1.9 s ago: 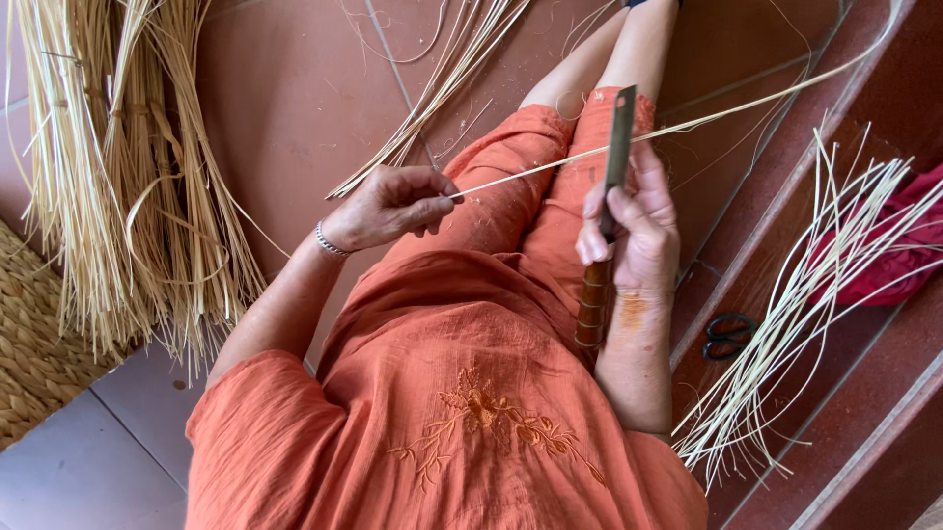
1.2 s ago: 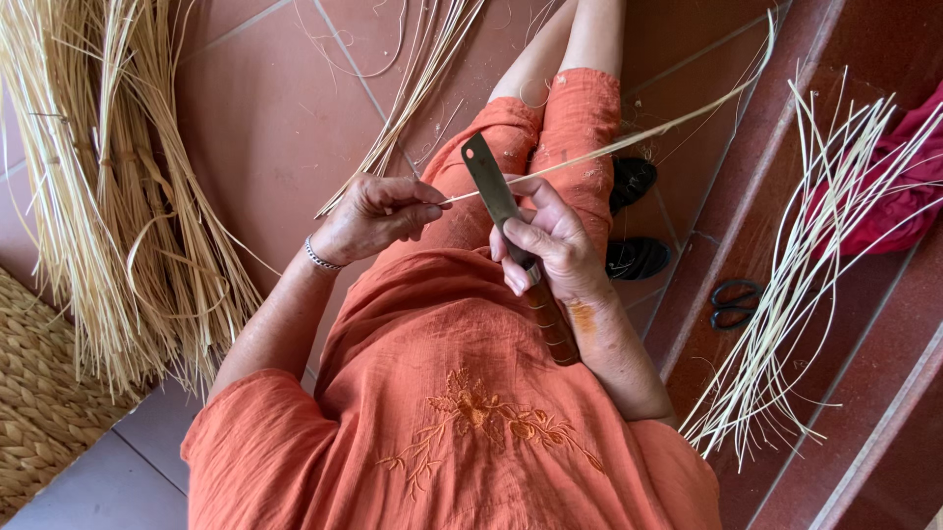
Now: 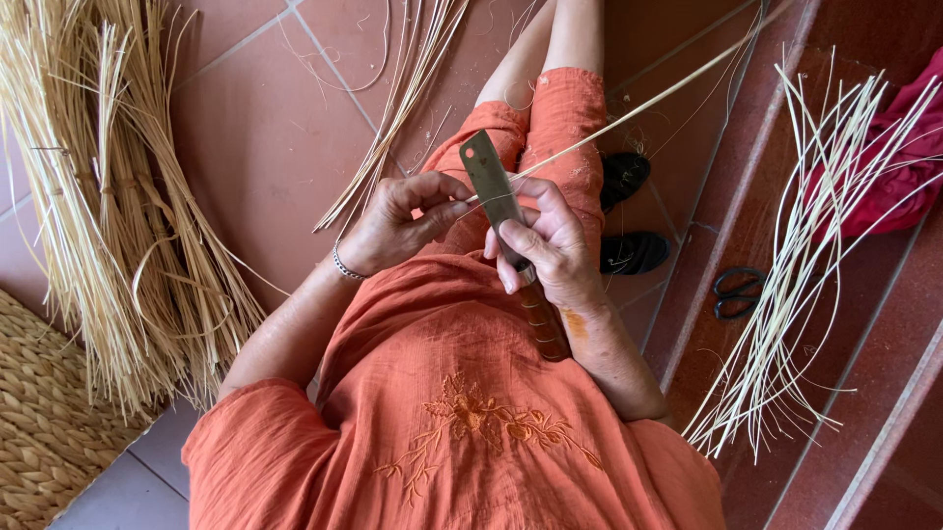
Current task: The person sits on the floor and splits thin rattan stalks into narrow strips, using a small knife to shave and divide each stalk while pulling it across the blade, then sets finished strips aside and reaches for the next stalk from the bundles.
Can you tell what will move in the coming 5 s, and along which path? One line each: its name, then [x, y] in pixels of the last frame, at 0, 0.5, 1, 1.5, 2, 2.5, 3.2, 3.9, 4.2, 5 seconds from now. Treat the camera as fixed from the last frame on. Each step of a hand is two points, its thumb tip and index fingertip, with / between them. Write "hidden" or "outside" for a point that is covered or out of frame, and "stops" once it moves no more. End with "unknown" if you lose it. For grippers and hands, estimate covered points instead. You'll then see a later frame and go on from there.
knife with wooden handle: [516, 247] [543, 236] [540, 235] [531, 245] [581, 227] [570, 227] [637, 216] [681, 207] [736, 215] [617, 228]
thin rattan strip: [589, 138] [574, 144] [572, 150] [562, 166] [556, 170] [527, 176] [457, 186] [438, 187] [384, 156] [536, 159]
left hand: [460, 211]/[464, 202] [431, 222]/[436, 220] [441, 212]/[449, 205] [440, 220]/[445, 216] [384, 217]/[390, 216] [405, 213]/[414, 200] [396, 200]/[398, 200] [403, 188]/[405, 187] [383, 160]/[379, 156] [431, 175]/[428, 164]
right hand: [511, 224]/[504, 181] [542, 214]/[540, 162] [537, 212]/[542, 166] [529, 218]/[524, 179] [584, 203]/[586, 165] [572, 203]/[580, 167] [648, 192]/[655, 159] [712, 181]/[724, 161] [784, 179]/[781, 139] [643, 203]/[636, 138]

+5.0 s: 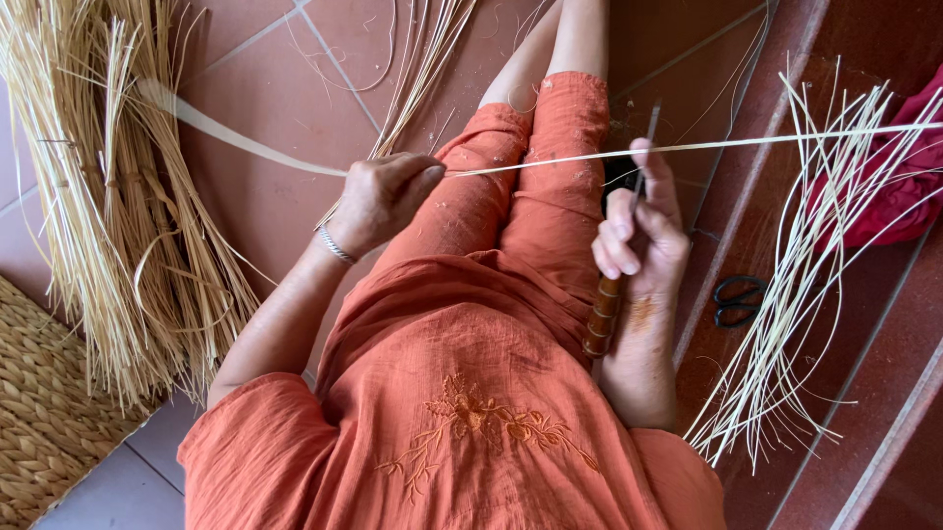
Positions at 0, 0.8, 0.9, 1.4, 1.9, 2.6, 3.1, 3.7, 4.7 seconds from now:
knife with wooden handle: [623, 233] [676, 219] [671, 220] [643, 207] [594, 281] [876, 440] [796, 380] [748, 325] [606, 232]
thin rattan strip: [545, 162] [500, 134] [470, 132] [512, 173] [520, 209] [894, 349] [793, 339] hidden hidden
left hand: [441, 175]/[438, 165] [399, 166]/[399, 160] [394, 156]/[394, 153] [425, 174]/[430, 170] [483, 184]/[491, 169] [463, 192]/[478, 170] [448, 184]/[464, 166] [398, 124]/[396, 112] [382, 96]/[383, 84]
right hand: [650, 208]/[644, 144] [705, 184]/[722, 146] [688, 192]/[712, 162] [626, 208]/[637, 196] [582, 268]/[587, 257] [840, 418]/[846, 418] [779, 370]/[779, 372] [781, 298]/[785, 283] [607, 188]/[603, 187]

